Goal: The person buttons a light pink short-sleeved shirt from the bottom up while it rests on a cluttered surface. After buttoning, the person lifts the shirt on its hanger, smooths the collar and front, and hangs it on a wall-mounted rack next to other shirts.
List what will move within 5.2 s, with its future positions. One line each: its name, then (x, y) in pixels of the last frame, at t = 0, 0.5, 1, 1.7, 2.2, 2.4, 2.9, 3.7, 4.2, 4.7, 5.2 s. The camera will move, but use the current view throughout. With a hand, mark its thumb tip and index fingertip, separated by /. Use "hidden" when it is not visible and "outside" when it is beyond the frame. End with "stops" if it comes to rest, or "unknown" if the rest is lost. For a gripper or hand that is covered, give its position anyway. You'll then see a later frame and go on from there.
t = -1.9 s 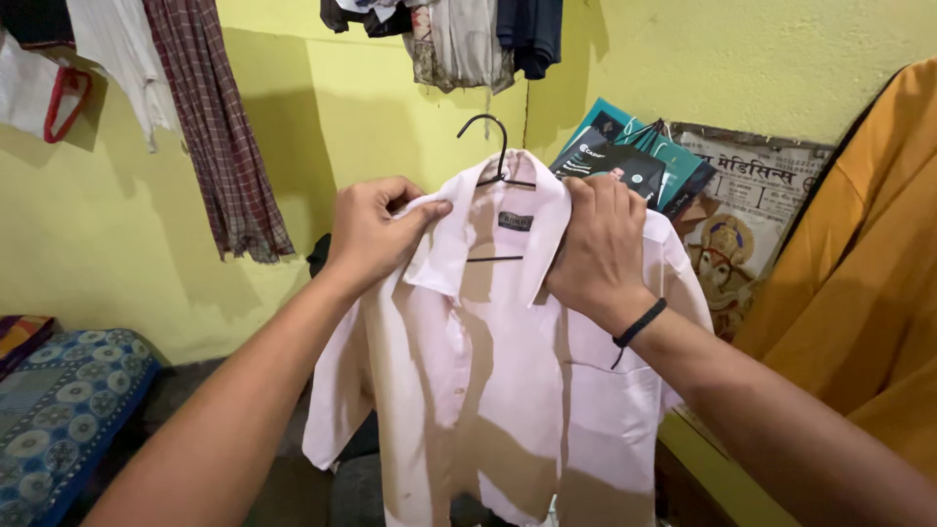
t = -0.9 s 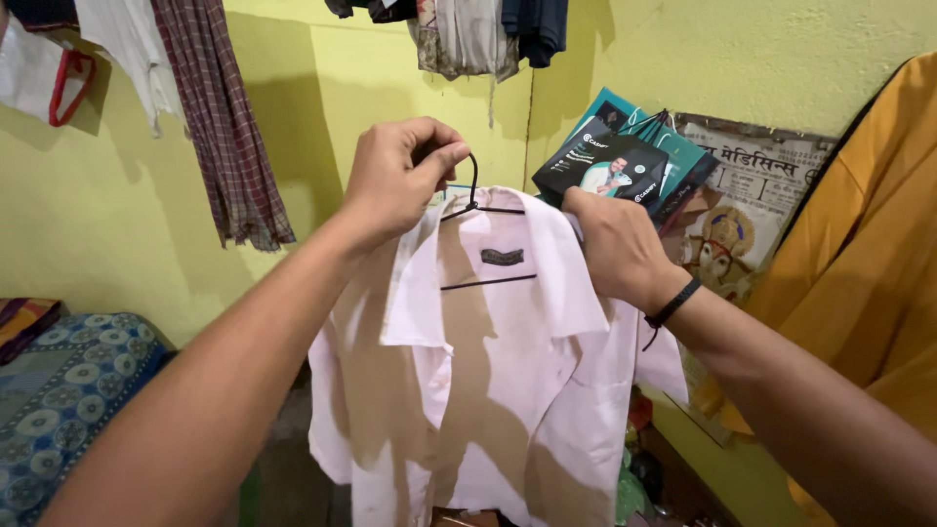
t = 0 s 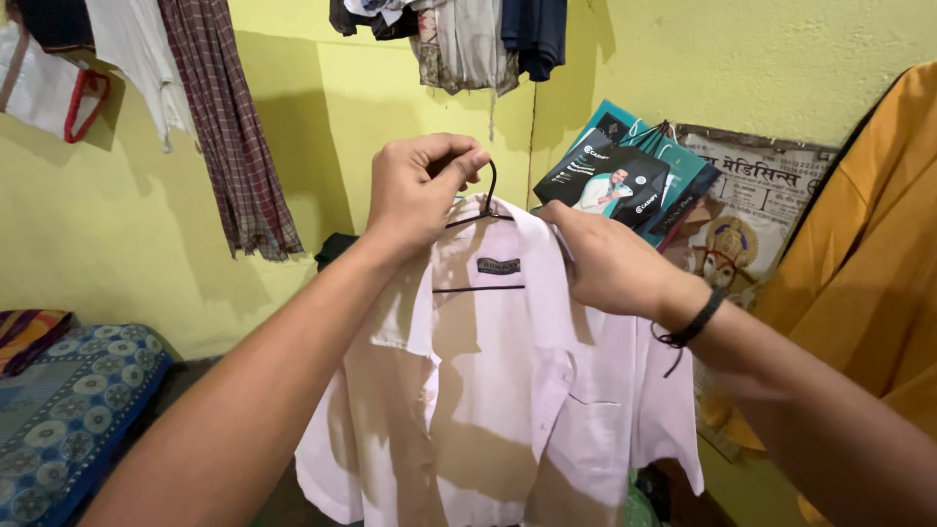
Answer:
light pink short-sleeved shirt: (490, 373) (491, 365) (503, 348) (473, 350) (473, 352) (469, 351) (482, 369) (494, 379) (480, 491) outside outside
black clothes hanger: (486, 222) (494, 211) (514, 182) (469, 176) (441, 196) (439, 191) (475, 195) (478, 161) (454, 363) (429, 439) (429, 437)
left hand: (481, 154)/(481, 157) (491, 140)/(485, 137) (425, 193)/(399, 221) (383, 194)/(342, 229) (395, 219)/(357, 240) (387, 209)/(344, 233) (400, 216)/(356, 239) (348, 204)/(292, 233) (416, 376)/(395, 382) (397, 468)/(383, 468) (421, 458)/(402, 434)
right hand: (555, 266)/(540, 221) (510, 200)/(516, 170) (504, 181)/(507, 161) (530, 146)/(523, 162) (520, 202)/(550, 195) (529, 202)/(557, 198) (570, 217)/(603, 213) (632, 222)/(677, 209) (529, 371)/(538, 370) (481, 451)/(490, 445) (477, 444)/(486, 429)

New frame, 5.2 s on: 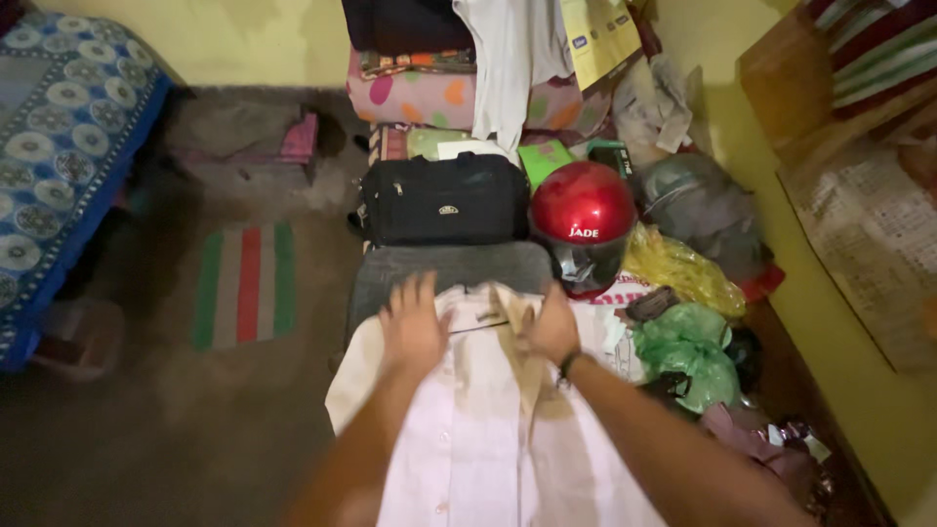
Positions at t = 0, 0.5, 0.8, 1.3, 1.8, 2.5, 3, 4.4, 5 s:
light pink short-sleeved shirt: (483, 417) (484, 433) (496, 439) (507, 444) (510, 462) (512, 462) (514, 459) (499, 440) (493, 439)
left hand: (450, 312)/(428, 275) (465, 461)/(443, 440) (477, 453)/(476, 436) (484, 499)/(458, 489) (468, 518)/(462, 498) outside/(465, 522) outside/(474, 522) outside/(520, 526) (516, 515)/(502, 513)
right hand: (528, 305)/(545, 287) (518, 457)/(536, 432) (530, 455)/(528, 439) (531, 526)/(553, 511) (542, 518)/(553, 507) outside/(564, 521) (568, 510)/(575, 510) (525, 509)/(524, 510) (584, 498)/(586, 490)

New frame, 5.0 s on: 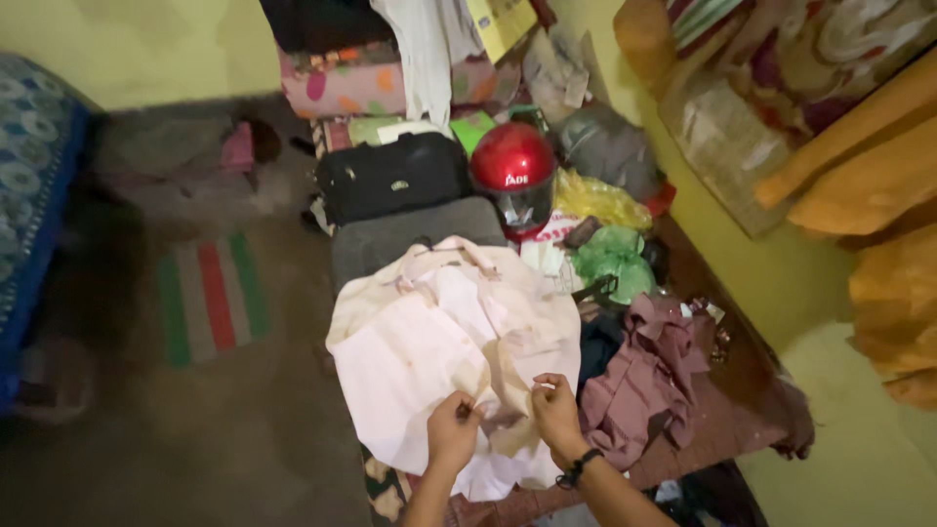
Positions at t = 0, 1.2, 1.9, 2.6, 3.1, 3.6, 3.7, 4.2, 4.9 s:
light pink short-sleeved shirt: (457, 359) (436, 412) (449, 404) (454, 392) (458, 392) (464, 399) (461, 399) (482, 403) (481, 414)
left hand: (483, 407)/(472, 409) (456, 401)/(450, 390) (495, 450)/(495, 447) (496, 497)/(493, 446) (481, 487)/(496, 462) (486, 489)/(500, 462) (488, 489)/(497, 472) (502, 509)/(493, 513) (509, 500)/(500, 492)
right hand: (534, 388)/(536, 383) (503, 408)/(502, 418) (518, 460)/(512, 459) (541, 449)/(525, 436) (538, 455)/(519, 450) (530, 436)/(519, 430) (525, 434)/(519, 438) (511, 456)/(516, 471) (510, 464)/(512, 475)

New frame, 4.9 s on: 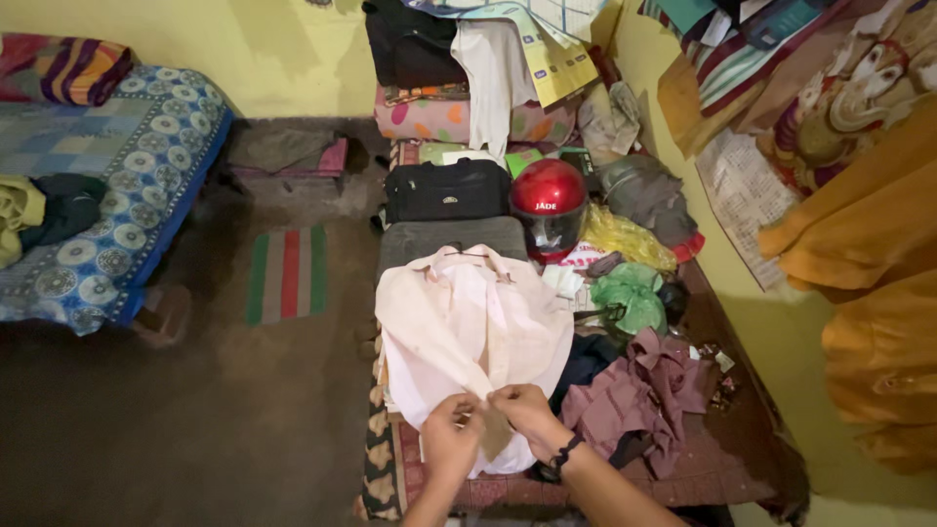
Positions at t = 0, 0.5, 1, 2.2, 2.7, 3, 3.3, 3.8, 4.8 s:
left hand: (479, 406)/(474, 403) (488, 401)/(484, 397) (483, 390)/(480, 388) (499, 391)/(497, 393) (499, 388)/(503, 394) (497, 394)/(498, 395) (494, 398)/(492, 396) (502, 412)/(498, 397) (498, 394)/(517, 366)
right hand: (490, 396)/(490, 407) (504, 401)/(499, 399) (515, 395)/(521, 372) (508, 390)/(510, 377) (503, 393)/(508, 377) (504, 389)/(513, 376) (505, 396)/(516, 388) (513, 397)/(516, 393) (512, 391)/(513, 388)

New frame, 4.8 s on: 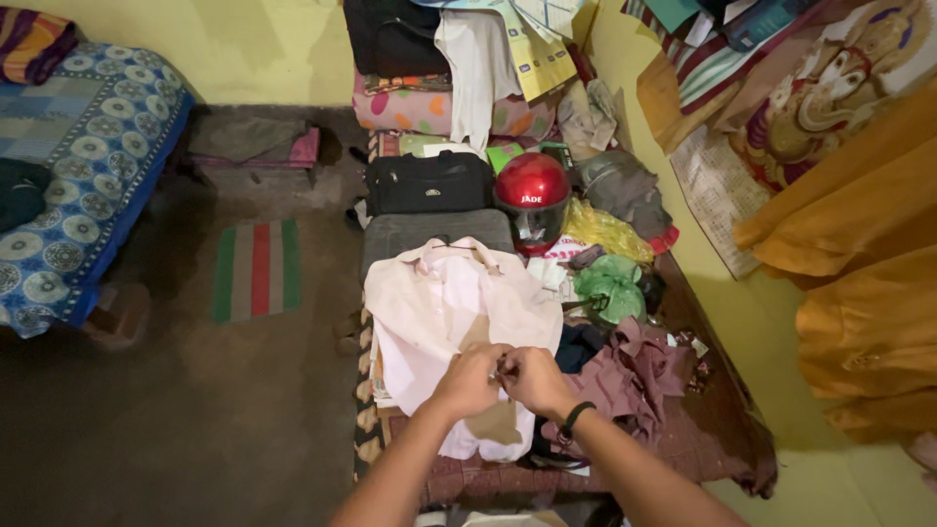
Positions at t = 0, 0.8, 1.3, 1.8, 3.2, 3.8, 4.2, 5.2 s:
left hand: (493, 380)/(510, 352) (504, 380)/(506, 375) (505, 384)/(509, 380) (501, 389)/(506, 380) (480, 382)/(481, 382) (476, 378)/(479, 379) (476, 376)/(478, 379) (485, 376)/(469, 390)
right hand: (505, 377)/(506, 374) (509, 377)/(516, 376) (511, 380)/(517, 379) (515, 383)/(517, 379) (506, 426)/(509, 422) (502, 386)/(506, 392) (501, 381)/(504, 382) (499, 391)/(501, 377)

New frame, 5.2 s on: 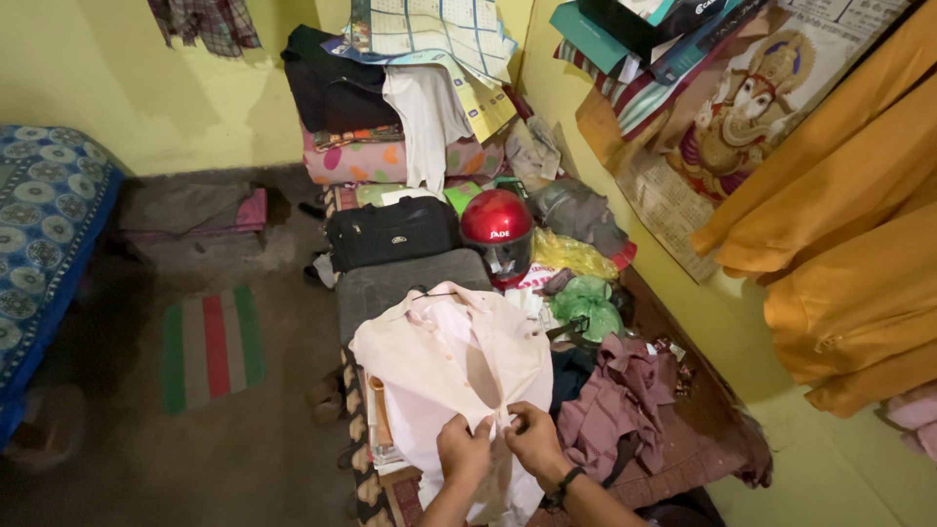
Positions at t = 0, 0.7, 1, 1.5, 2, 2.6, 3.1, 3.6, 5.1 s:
light pink short-sleeved shirt: (458, 388) (457, 390) (457, 389) (455, 393) (455, 392) (448, 384) (450, 376) (444, 369) (457, 359)
left hand: (490, 418)/(476, 435) (491, 416)/(477, 438) (491, 417)/(476, 439) (487, 425)/(474, 443) (483, 424)/(471, 440) (492, 411)/(495, 404) (495, 401)/(494, 403) (500, 413)/(496, 410) (509, 385)/(507, 381)
right hand: (505, 430)/(503, 416) (503, 430)/(503, 414) (505, 429)/(503, 414) (493, 422)/(498, 421) (491, 420)/(496, 414) (499, 404)/(502, 406) (500, 402)/(507, 407) (506, 407)/(511, 405) (510, 379)/(511, 371)

